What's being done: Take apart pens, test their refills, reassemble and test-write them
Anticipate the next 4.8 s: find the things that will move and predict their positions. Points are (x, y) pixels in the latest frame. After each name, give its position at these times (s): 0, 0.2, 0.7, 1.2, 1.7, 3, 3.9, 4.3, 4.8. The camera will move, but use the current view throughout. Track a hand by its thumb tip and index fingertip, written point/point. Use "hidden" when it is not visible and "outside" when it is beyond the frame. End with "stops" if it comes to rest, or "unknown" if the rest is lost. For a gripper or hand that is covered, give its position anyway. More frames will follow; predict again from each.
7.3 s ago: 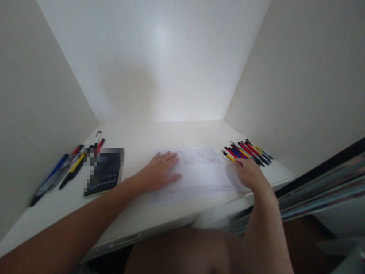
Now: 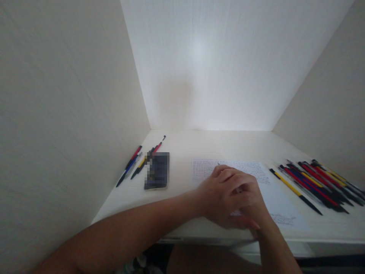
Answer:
clear pen body with clip: (222, 167) (251, 182) (260, 187) (271, 187) (267, 190) (260, 186) (243, 183) (265, 185) (260, 173)
left hand: (257, 228)/(249, 197) (238, 184)/(236, 165) (220, 202)/(216, 169) (217, 208)/(213, 173) (209, 214)/(216, 174) (212, 213)/(217, 175) (244, 214)/(230, 199) (239, 191)/(233, 178) (233, 181)/(221, 178)
right hand: (226, 180)/(220, 179) (239, 176)/(233, 171) (246, 182)/(241, 174) (250, 175)/(242, 178) (237, 182)/(232, 184) (242, 172)/(235, 169) (232, 176)/(231, 169) (258, 168)/(245, 173) (267, 165)/(259, 171)

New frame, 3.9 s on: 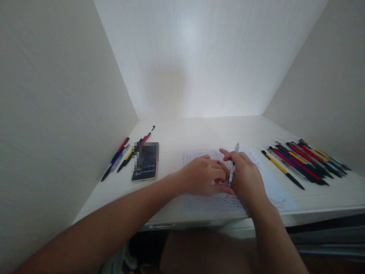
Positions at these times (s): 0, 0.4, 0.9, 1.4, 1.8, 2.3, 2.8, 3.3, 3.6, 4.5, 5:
clear pen body with clip: (233, 167) (254, 166) (249, 155) (248, 156) (248, 159) (246, 161) (244, 162) (239, 164) (241, 162) (241, 161) (251, 154)
clear pen front barrel: hidden hidden hidden hidden hidden (222, 159) (218, 158) (216, 156) (211, 153) (190, 146) (191, 143)
thin black ink refill: hidden hidden hidden hidden hidden hidden (226, 158) (222, 159) (219, 155) (218, 158) (206, 156)
left hand: (233, 196)/(221, 183) (229, 175)/(223, 163) (223, 165)/(211, 164) (222, 162)/(211, 167) (221, 161)/(211, 167) (217, 159)/(211, 165) (214, 151)/(210, 166) (213, 149)/(210, 160) (209, 144)/(203, 161) (194, 142)/(192, 143) (199, 146)/(197, 143)
right hand: (222, 161)/(222, 154) (247, 150)/(234, 156) (256, 147)/(248, 153) (248, 150)/(246, 160) (251, 152)/(246, 156) (244, 158)/(247, 159) (236, 163)/(239, 163) (228, 163)/(228, 161) (230, 160)/(230, 160) (231, 159)/(229, 159) (241, 154)/(247, 145)

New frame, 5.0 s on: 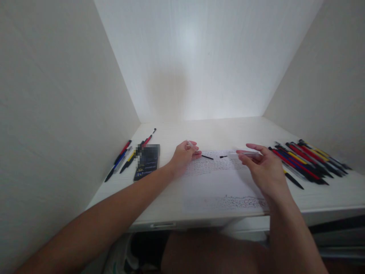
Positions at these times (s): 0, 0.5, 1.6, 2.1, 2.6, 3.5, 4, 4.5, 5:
thin black ink refill: (205, 157) (205, 154) (205, 154) (205, 154) (205, 153) (233, 157) (225, 165) (223, 166) (223, 166)
left hand: (198, 147)/(196, 144) (197, 145)/(196, 143) (192, 151)/(195, 150) (196, 150)/(197, 153) (196, 150)/(196, 152) (210, 156)/(209, 161) (207, 189)/(211, 167) stops
right hand: (239, 154)/(245, 146) (245, 160)/(242, 156) (222, 164)/(219, 162) (217, 166)/(215, 164) (216, 166)/(214, 164) (223, 159)/(221, 158) (218, 168)/(214, 169) stops

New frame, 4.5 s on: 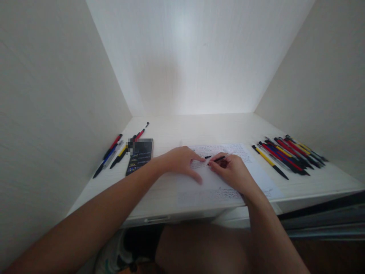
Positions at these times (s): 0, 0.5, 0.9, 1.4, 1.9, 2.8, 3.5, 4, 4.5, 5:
thin black ink refill: (217, 160) (217, 160) (217, 159) (217, 160) (218, 159) (218, 160) (231, 159) (242, 188) (240, 188) (246, 183)
left hand: (203, 184)/(205, 161) (203, 184)/(205, 161) (203, 184)/(205, 161) (202, 184)/(205, 161) (202, 183)/(204, 161) (200, 183)/(204, 161) (200, 181)/(204, 160) (197, 177)/(202, 159) (198, 179)/(201, 159) (197, 165)/(197, 155)
right hand: (211, 163)/(208, 164) (211, 164)/(209, 164) (210, 163)/(208, 164) (211, 163)/(208, 163) (212, 163)/(209, 164) (212, 163)/(210, 164) (222, 161)/(223, 162) (231, 192)/(232, 194) (231, 193)/(230, 194) (234, 187)/(233, 188)

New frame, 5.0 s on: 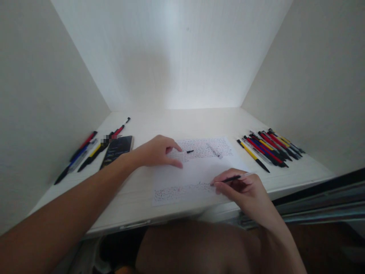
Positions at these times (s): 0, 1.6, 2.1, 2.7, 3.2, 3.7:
thin black ink refill: (228, 180) hidden hidden (245, 166) (224, 161) (215, 164)
small black pen plunger: (190, 151) (190, 151) (190, 151) (189, 152) (193, 158) (198, 160)
left hand: (179, 163)/(181, 152) (175, 144)/(179, 147) (176, 146)/(180, 148) (188, 147)/(190, 150) (199, 159)/(199, 159) (202, 163)/(201, 163)

